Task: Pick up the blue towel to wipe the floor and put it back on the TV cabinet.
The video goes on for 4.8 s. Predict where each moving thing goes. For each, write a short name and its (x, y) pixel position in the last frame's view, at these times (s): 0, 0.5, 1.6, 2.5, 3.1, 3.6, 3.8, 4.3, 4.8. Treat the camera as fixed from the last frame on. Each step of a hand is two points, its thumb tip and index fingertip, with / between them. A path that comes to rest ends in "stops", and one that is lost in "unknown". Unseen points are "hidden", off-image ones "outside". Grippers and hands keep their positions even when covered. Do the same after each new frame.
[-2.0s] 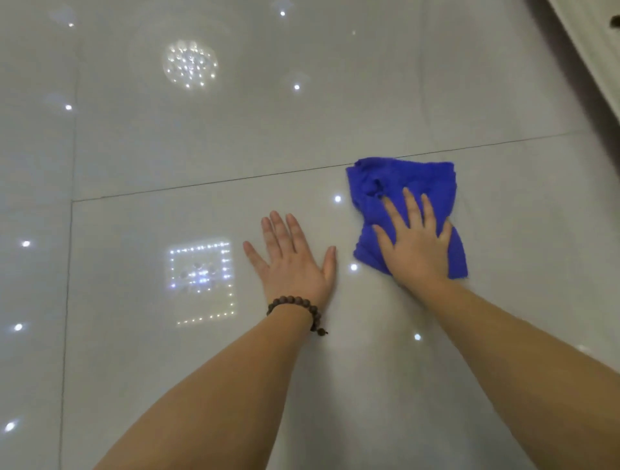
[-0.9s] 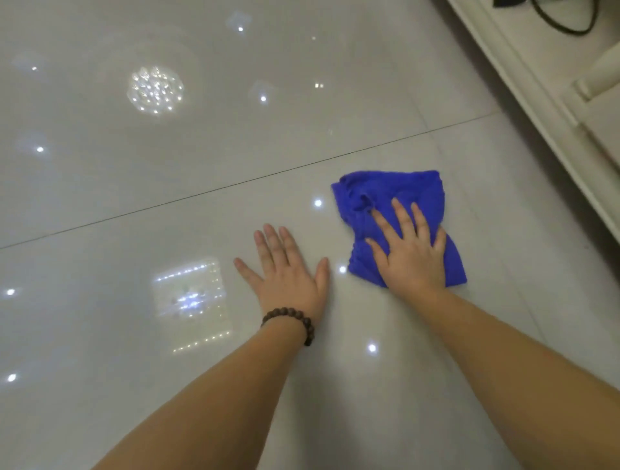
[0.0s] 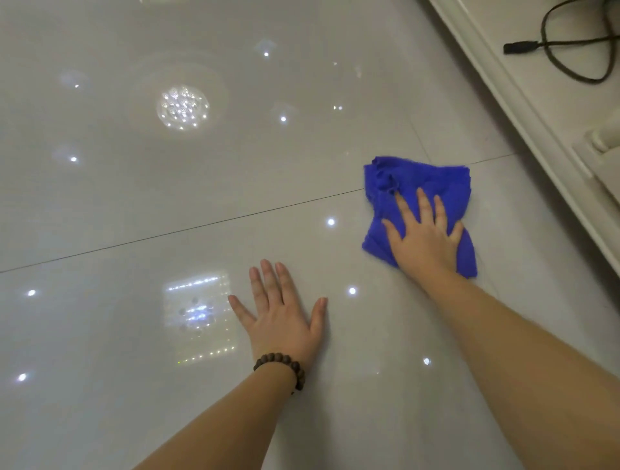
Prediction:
blue towel: (418, 213) (451, 323) (555, 456) (246, 433) (150, 448) outside outside outside outside
left hand: (318, 295)/(274, 263) (319, 298)/(275, 264) (318, 307)/(275, 266) outside outside outside outside outside outside
right hand: (386, 222)/(398, 196) (411, 327)/(424, 300) (501, 426)/(541, 415) outside/(221, 413) outside/(132, 418) outside outside outside outside

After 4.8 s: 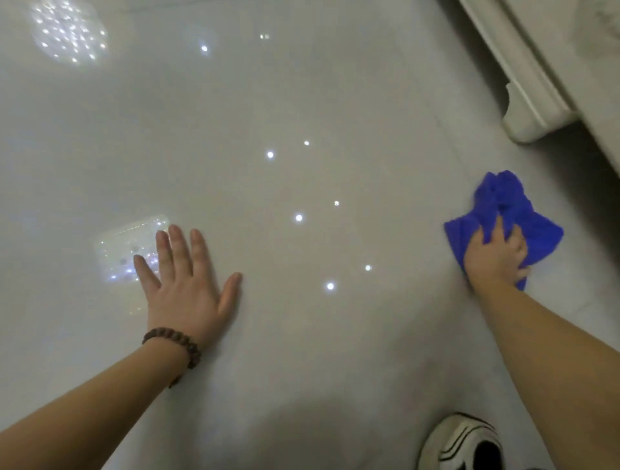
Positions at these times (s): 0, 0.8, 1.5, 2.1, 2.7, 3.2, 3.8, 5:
blue towel: (502, 226) (333, 260) (414, 208) hidden hidden hidden hidden hidden
left hand: (234, 270)/(192, 233) (233, 269)/(190, 231) (201, 349)/(131, 281) unknown
right hand: (480, 227)/(500, 216) (314, 279)/(315, 255) (396, 228)/(384, 199) unknown

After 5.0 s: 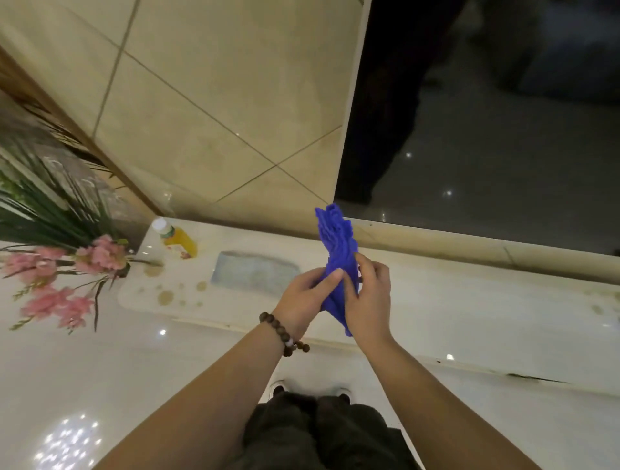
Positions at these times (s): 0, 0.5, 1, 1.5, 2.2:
blue towel: (339, 265) (335, 289) (352, 275) (345, 285) (352, 291)
left hand: (337, 270)/(346, 280) (333, 291)/(332, 305) (293, 275)/(293, 266) (327, 282)/(321, 262) (335, 293)/(324, 272)
right hand: (343, 270)/(352, 252) (348, 291)/(345, 285) (407, 287)/(407, 283) (340, 287)/(347, 271) (356, 283)/(357, 269)

